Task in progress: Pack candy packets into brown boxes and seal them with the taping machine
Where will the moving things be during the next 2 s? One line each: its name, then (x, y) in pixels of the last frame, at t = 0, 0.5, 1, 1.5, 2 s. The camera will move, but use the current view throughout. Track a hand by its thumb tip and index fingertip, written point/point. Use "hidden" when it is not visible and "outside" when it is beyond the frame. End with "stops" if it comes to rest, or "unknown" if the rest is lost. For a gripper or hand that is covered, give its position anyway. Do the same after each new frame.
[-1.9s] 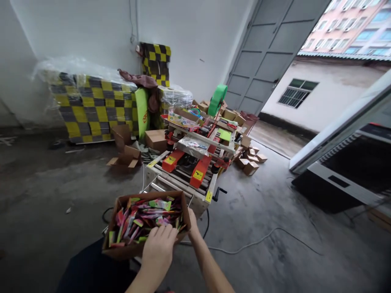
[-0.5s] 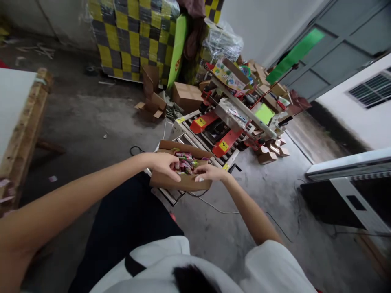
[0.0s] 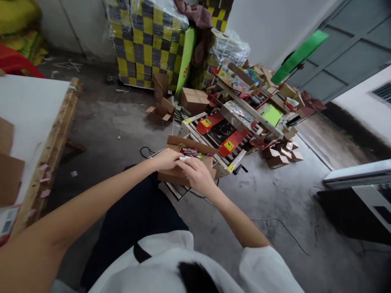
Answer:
left hand: (182, 163)/(182, 163) (195, 180)/(194, 153) (190, 184)/(190, 164) (190, 185)/(190, 162) (188, 182)/(191, 168)
right hand: (190, 170)/(181, 163) (193, 160)/(186, 159) (195, 158)/(194, 162) (194, 149)/(191, 145) (185, 171)/(192, 155)

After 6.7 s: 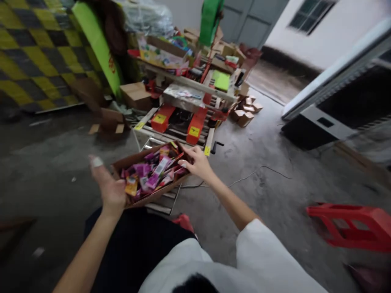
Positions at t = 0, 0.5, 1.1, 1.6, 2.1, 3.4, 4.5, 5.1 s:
brown cardboard box of candy packets: (152, 173) (150, 180) (153, 173) (154, 173) (152, 176) (170, 134) hidden hidden
brown cardboard box of candy packets: hidden hidden hidden hidden hidden outside hidden (116, 200)
right hand: (174, 164)/(178, 149) (175, 198)/(169, 180) (166, 164)/(164, 161) (154, 170)/(159, 170) (158, 164)/(159, 149) (165, 149)/(167, 132) outside unknown

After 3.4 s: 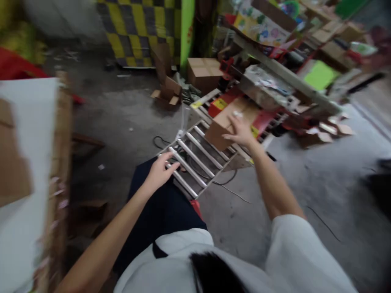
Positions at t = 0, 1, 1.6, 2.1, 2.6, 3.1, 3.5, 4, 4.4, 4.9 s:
brown cardboard box of candy packets: (12, 159) outside (174, 164) (199, 158) (209, 159) (205, 159) (207, 158) (206, 158) (206, 156) (204, 158)
right hand: (220, 136)/(229, 119) (95, 219)/(102, 203) unknown

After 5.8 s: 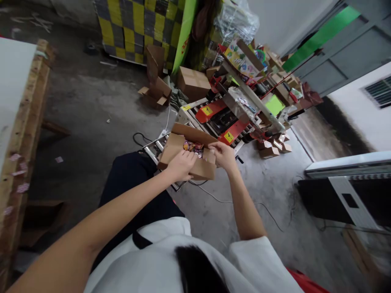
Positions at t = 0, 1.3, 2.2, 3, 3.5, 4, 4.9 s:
brown cardboard box of candy packets: (191, 152) (188, 156) (193, 145) (218, 123) (225, 118) hidden hidden
left hand: (192, 176)/(196, 160) (194, 175)/(194, 160) (192, 162)/(186, 137) (223, 134)/(218, 116) (146, 160)/(142, 155) unknown
right hand: (208, 151)/(204, 149) (187, 157)/(188, 144) (193, 157)/(197, 137) (203, 158)/(208, 148) (177, 176)/(172, 172) (155, 197)/(150, 195) (49, 208)/(42, 214)

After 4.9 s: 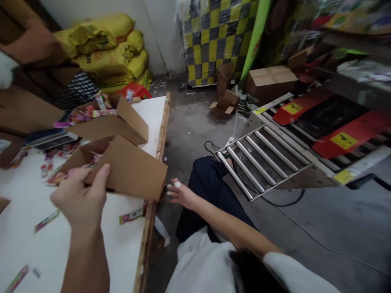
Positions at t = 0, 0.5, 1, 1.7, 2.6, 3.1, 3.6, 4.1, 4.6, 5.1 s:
brown cardboard box of candy packets: (113, 168) (231, 153) (300, 161) (269, 165) (270, 161) (267, 161) (272, 163) (270, 165) (281, 161) (290, 146)
left hand: (104, 171)/(108, 166) (275, 200)/(277, 186) (310, 190)/(323, 182) (253, 169)/(250, 162) (261, 185)/(274, 166) (264, 186)/(270, 166) (266, 187)/(274, 167) (269, 183)/(270, 172) (255, 182)/(261, 149) (267, 158)/(265, 140)

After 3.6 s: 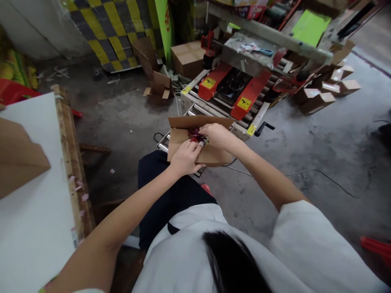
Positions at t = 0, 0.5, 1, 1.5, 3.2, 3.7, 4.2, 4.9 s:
brown cardboard box of candy packets: (200, 142) (199, 146) (206, 139) (209, 123) hidden hidden hidden hidden
brown cardboard box of candy packets: (20, 156) (20, 156) (20, 156) (20, 156) hidden (103, 163) (203, 142) (204, 142)
left hand: (203, 165)/(204, 145) (203, 162)/(202, 151) (195, 165)/(190, 132) (198, 139)/(192, 122) unknown
right hand: (204, 135)/(198, 136) (199, 155)/(198, 138) (202, 149)/(194, 134) (188, 146)/(196, 124) (96, 204)/(98, 202) unknown

